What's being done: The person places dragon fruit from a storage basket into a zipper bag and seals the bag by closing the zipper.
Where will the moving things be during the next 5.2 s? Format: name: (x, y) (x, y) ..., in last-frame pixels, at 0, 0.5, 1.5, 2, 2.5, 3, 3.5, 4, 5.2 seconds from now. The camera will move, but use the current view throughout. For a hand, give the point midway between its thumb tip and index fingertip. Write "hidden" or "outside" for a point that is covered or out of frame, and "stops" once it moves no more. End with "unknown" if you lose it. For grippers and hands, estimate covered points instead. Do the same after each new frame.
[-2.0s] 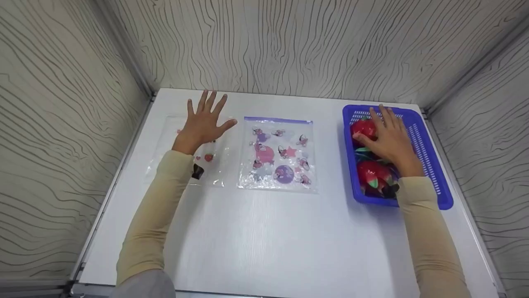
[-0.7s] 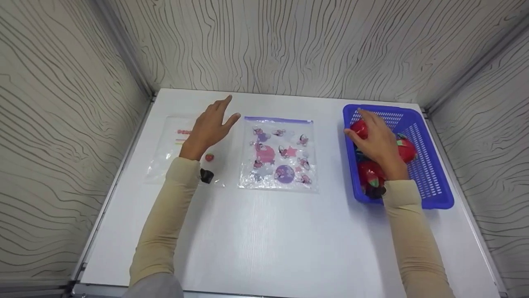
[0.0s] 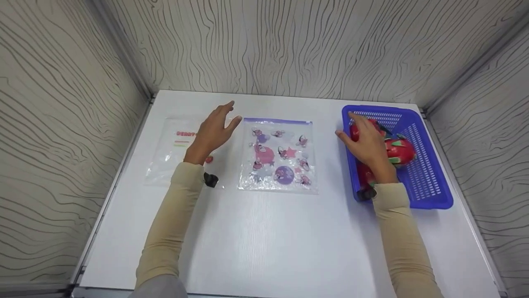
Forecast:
left hand: (244, 118) (248, 121) (253, 130) (255, 133) (256, 137) (256, 143) (254, 146) (253, 150) (250, 155)
right hand: (349, 130) (343, 131) (329, 140) (324, 142) (322, 145) (317, 150) (318, 153) (320, 154) (320, 159)

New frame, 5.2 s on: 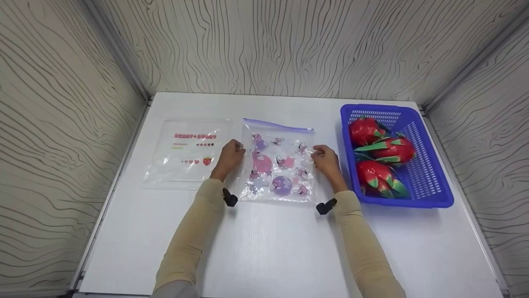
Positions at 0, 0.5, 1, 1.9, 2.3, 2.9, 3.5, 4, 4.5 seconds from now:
clear cartoon-print bag with purple zipper: (278, 162) (278, 160) (280, 158) (279, 155) (279, 153) (280, 150) (284, 151) (288, 149) (288, 144)
left hand: (249, 156) (248, 154) (250, 148) (251, 142) (254, 140) (252, 135) (256, 133) (257, 128) (261, 126)
right hand: (319, 159) (321, 158) (322, 156) (323, 148) (324, 143) (327, 138) (323, 141) (327, 135) (324, 135)

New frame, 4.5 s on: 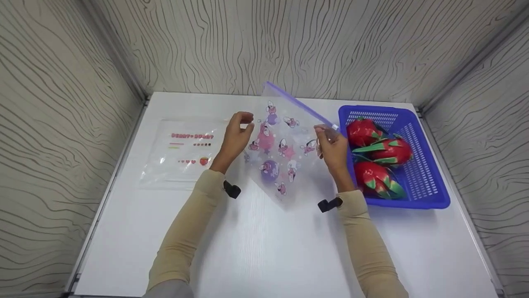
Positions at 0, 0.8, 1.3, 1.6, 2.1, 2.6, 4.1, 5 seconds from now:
clear cartoon-print bag with purple zipper: (286, 145) (285, 143) (279, 143) (276, 144) (273, 146) (273, 144) (283, 141) (279, 137)
left hand: (260, 126) (279, 126) (283, 119) (285, 118) (285, 122) (286, 122) (298, 127) (283, 122)
right hand: (322, 136) (314, 138) (306, 144) (303, 145) (300, 148) (305, 146) (303, 128) (307, 130)

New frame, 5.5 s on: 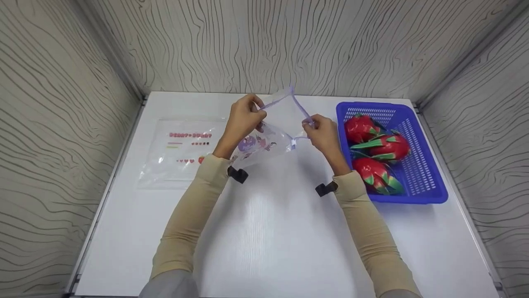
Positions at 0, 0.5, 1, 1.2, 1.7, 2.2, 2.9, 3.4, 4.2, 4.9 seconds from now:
right hand: (310, 130) (314, 132) (312, 133) (311, 132) (307, 131) (305, 131) (308, 129) (314, 127) (328, 122) (339, 119)

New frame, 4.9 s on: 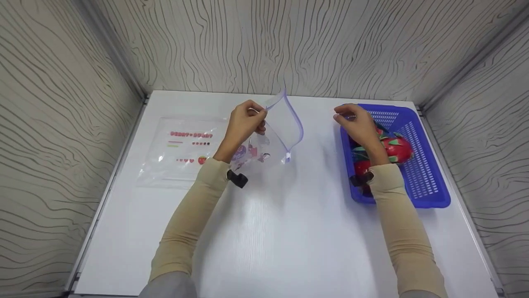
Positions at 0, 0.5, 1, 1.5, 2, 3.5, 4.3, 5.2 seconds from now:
right hand: (342, 120) (350, 119) (357, 120) (363, 121) (367, 123) (374, 134) stops

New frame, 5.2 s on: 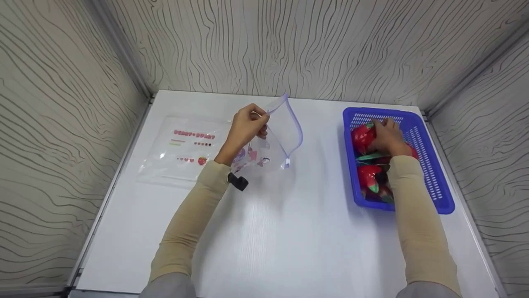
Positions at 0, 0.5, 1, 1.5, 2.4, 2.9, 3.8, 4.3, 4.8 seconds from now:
red dragon fruit: (366, 138) (366, 137) (367, 137) (367, 134) (368, 124) (366, 122) (368, 120) (367, 121) (363, 120)
right hand: (376, 141) (376, 144) (375, 144) (377, 141) (378, 131) (376, 130) (377, 127) (375, 128) (371, 126)

